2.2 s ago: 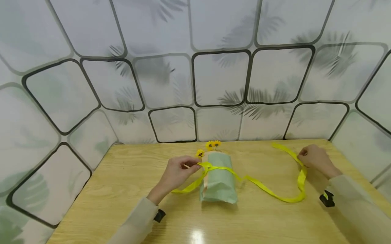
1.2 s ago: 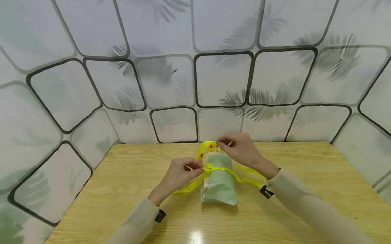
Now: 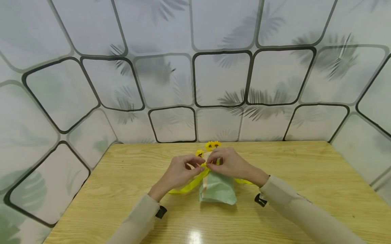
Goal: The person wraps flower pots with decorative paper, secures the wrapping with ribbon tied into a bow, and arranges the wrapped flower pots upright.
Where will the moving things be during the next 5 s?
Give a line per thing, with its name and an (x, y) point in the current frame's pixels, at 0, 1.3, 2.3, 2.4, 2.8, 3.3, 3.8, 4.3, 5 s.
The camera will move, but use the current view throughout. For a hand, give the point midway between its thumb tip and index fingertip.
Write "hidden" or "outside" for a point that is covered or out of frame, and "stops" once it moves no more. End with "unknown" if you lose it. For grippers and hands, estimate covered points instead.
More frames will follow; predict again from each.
left hand: (204, 166) (166, 175) (184, 173) (180, 177) (181, 174) (202, 164) (207, 172) (215, 169) (216, 165)
right hand: (207, 166) (211, 160) (212, 157) stops

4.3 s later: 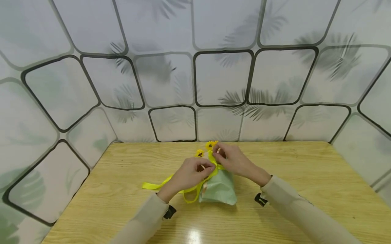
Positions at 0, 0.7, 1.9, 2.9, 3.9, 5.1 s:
left hand: (215, 169) (216, 165) (214, 165) (211, 163) (201, 160) (197, 169)
right hand: (213, 155) (213, 155) (219, 162) (221, 161) (236, 152) (248, 172)

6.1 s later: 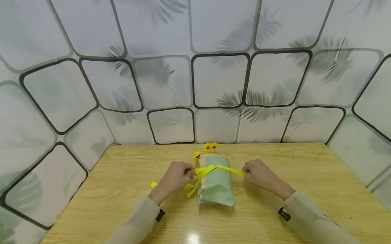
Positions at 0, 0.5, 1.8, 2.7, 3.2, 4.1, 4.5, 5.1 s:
left hand: (194, 175) (197, 168) (194, 167) (197, 180) (194, 176) (198, 160) (200, 167) (201, 168)
right hand: (250, 175) (238, 162) (214, 168) (211, 169) (214, 166) (225, 170) (230, 166) (246, 185)

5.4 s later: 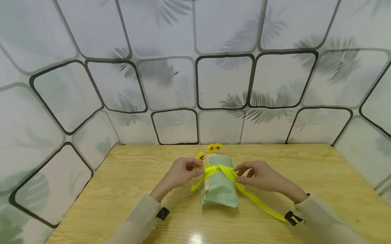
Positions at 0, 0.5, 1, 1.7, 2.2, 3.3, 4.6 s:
yellow flower pot wrapped in green paper: (219, 178) (219, 178) (219, 178) (219, 178) (219, 178) (218, 170) (213, 170)
yellow satin ribbon: (220, 168) (219, 168) (220, 168) (220, 169) (218, 170) (218, 168) (213, 183)
left hand: (204, 170) (204, 172) (204, 172) (201, 175) (206, 180) (210, 175) (210, 168)
right hand: (236, 175) (236, 173) (239, 174) (241, 162) (230, 176) (228, 170) (222, 170)

